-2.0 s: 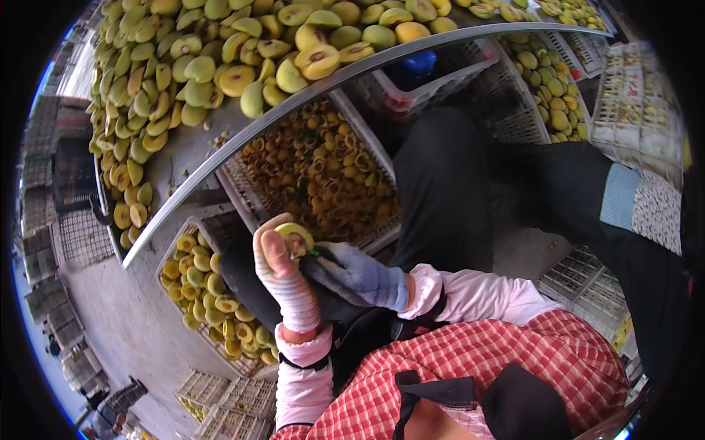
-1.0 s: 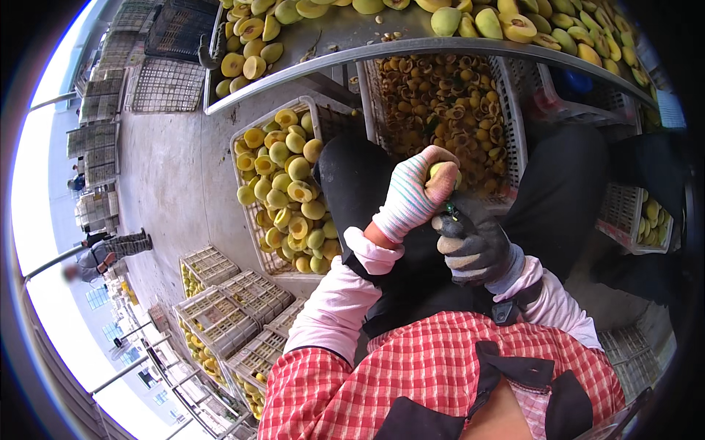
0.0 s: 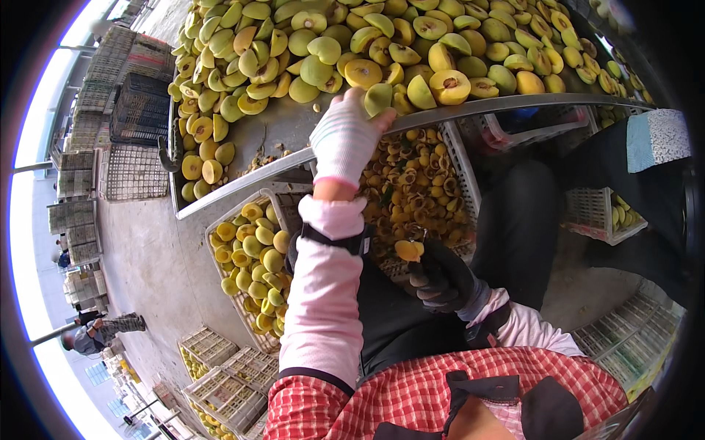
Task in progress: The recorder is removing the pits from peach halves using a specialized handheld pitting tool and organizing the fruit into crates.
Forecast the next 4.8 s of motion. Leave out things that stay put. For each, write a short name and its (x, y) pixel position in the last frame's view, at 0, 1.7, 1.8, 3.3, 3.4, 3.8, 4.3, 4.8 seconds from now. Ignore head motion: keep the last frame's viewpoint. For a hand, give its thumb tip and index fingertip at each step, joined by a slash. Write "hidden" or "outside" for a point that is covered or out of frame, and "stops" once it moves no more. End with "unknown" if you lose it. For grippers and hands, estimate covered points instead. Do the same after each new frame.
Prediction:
green-handled pitting tool: (424, 244) (416, 260) (413, 262) (408, 283) (408, 282) (413, 287) (438, 245) (415, 236)
green peach half: (378, 100) (395, 256) (399, 255) (393, 269) (393, 268) (402, 270) (254, 320) hidden
left hand: (386, 109)/(355, 88) (375, 229)/(397, 219) (375, 230)/(398, 219) (396, 244)/(401, 247) (397, 245)/(402, 246) (390, 242)/(406, 246) (246, 316)/(251, 310) (286, 256)/(270, 247)
right hand: (429, 239)/(421, 266) (411, 270)/(418, 262) (411, 268)/(417, 255) (418, 270)/(413, 306) (417, 270)/(414, 306) (419, 270)/(426, 306) (448, 231)/(434, 257) (421, 230)/(410, 252)

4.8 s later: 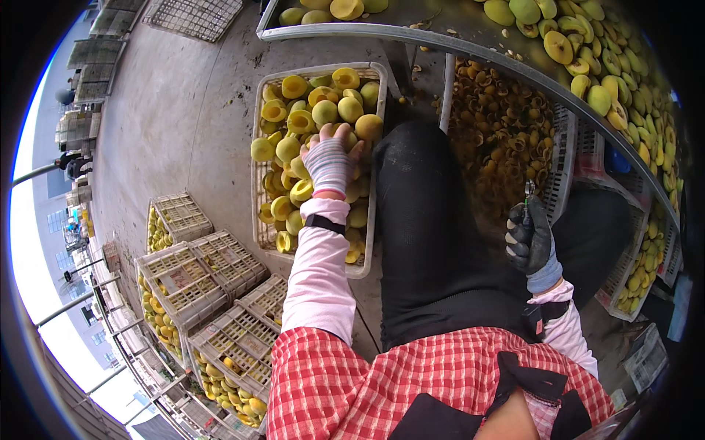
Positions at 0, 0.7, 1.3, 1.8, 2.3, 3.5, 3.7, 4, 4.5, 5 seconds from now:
green-handled pitting tool: (529, 198) (527, 196) (528, 205) (531, 216) (518, 214) (534, 217) (536, 219) hidden hidden hidden
white crate of pitted peach halves: (317, 167) (324, 165) (324, 160) (323, 152) (319, 145) stops
left hand: (361, 143)/(347, 125) (275, 212)/(262, 212) (295, 241)/(303, 247) (298, 233)/(303, 237) (285, 235)/(284, 248) (433, 103)/(436, 106) (433, 97)/(435, 100) (433, 87)/(432, 91) (430, 90)/(425, 90) (321, 87)/(307, 80)
right hand: (534, 196)/(518, 210) (529, 196)/(516, 212) (529, 203)/(519, 223) (529, 211)/(522, 227) (515, 216)/(513, 229) (535, 217)/(524, 228) (537, 221)/(526, 232) (536, 226)/(524, 237) (532, 221)/(521, 229) (526, 213)/(514, 222)

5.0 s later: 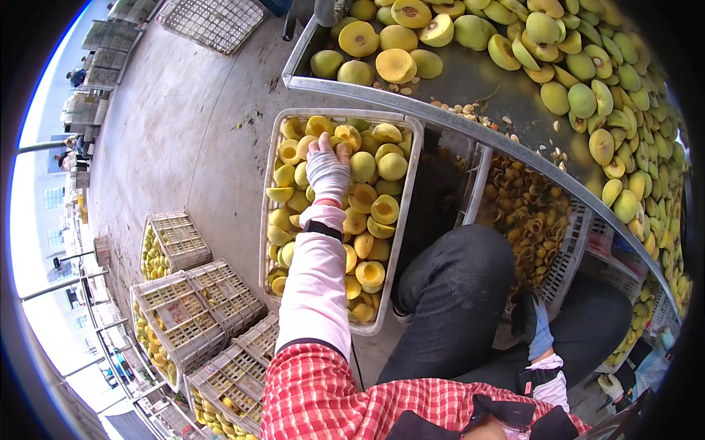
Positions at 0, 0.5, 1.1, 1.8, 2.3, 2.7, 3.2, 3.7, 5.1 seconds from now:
left hand: (342, 143)/(327, 133) (357, 143)/(346, 121) (344, 238)/(313, 228) (313, 285)/(315, 291) (304, 278)/(308, 288) (297, 288)/(289, 291) (388, 261)/(376, 238) (366, 185)/(344, 166) (393, 190)/(384, 174)
right hand: (528, 290)/(516, 297) (524, 284)/(512, 293) (527, 280)/(517, 282) (508, 290)/(503, 288) (513, 313)/(512, 309) (509, 300)/(508, 295) (510, 301)/(511, 293) (504, 304)/(504, 294) (501, 299)/(498, 296)

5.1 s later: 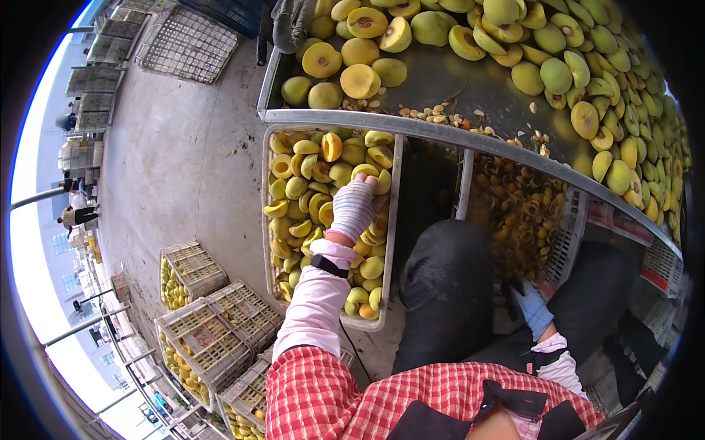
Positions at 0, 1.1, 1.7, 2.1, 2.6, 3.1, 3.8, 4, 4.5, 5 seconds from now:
left hand: (385, 195)/(374, 181) (351, 168)/(321, 146) (327, 168)/(302, 150) (337, 144)/(307, 132) (342, 138)/(319, 126) (334, 149)/(319, 146) (387, 150)/(367, 123) (388, 156)/(364, 127) (297, 200)/(282, 182) (318, 272)/(317, 259)
right hand: (507, 285)/(504, 282) (503, 279)/(500, 276) (510, 277)/(507, 279) (512, 282)/(508, 278) (506, 276)/(504, 272) (505, 279)/(504, 275) (500, 278)/(499, 272) (501, 273)/(499, 266) (508, 273)/(508, 263) (509, 272)/(508, 260)

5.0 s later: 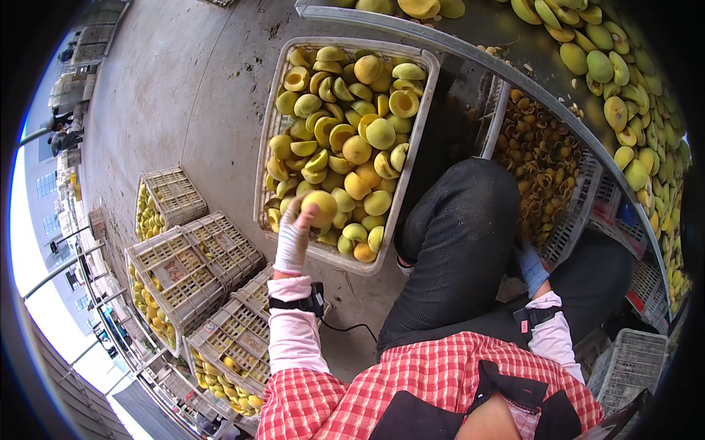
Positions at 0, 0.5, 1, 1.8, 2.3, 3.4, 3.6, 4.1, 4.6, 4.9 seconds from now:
left hand: (314, 201)/(313, 189) (370, 212)/(341, 193) (383, 137)/(372, 113) (330, 222)/(303, 211) (282, 171)/(265, 161) (383, 229)/(368, 209) (381, 223)/(359, 200) (327, 165)/(304, 154) (314, 148)/(306, 154) (311, 150)/(305, 158)

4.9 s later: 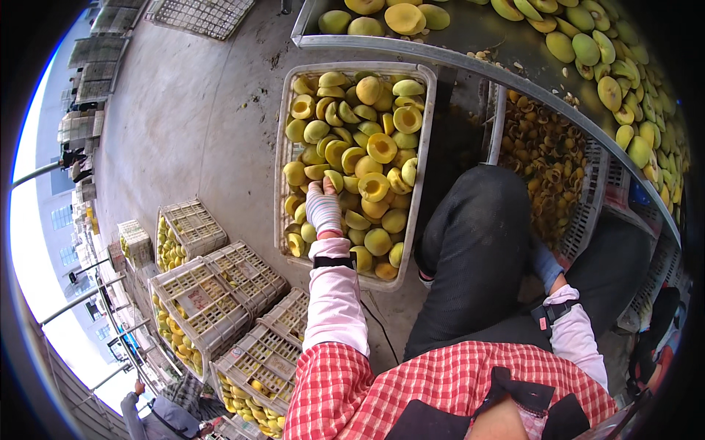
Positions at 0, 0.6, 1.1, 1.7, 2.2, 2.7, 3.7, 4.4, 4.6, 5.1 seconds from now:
left hand: (328, 171)/(323, 179) (359, 114)/(343, 114) (393, 158)/(367, 133) (366, 179)/(345, 170) (354, 195)/(332, 183) (336, 125)/(309, 114) (329, 128)/(308, 113) (366, 131)/(347, 108) (380, 186)/(360, 161) (360, 217)/(334, 213)
right hand: (521, 242)/(520, 228) (519, 247)/(517, 232) (515, 244)/(513, 231) (515, 243)/(513, 229) (520, 244)/(515, 233) (526, 250)/(522, 240) (508, 248)/(508, 233) (509, 239)/(511, 230) (513, 239)/(514, 230) (520, 235)/(524, 221)

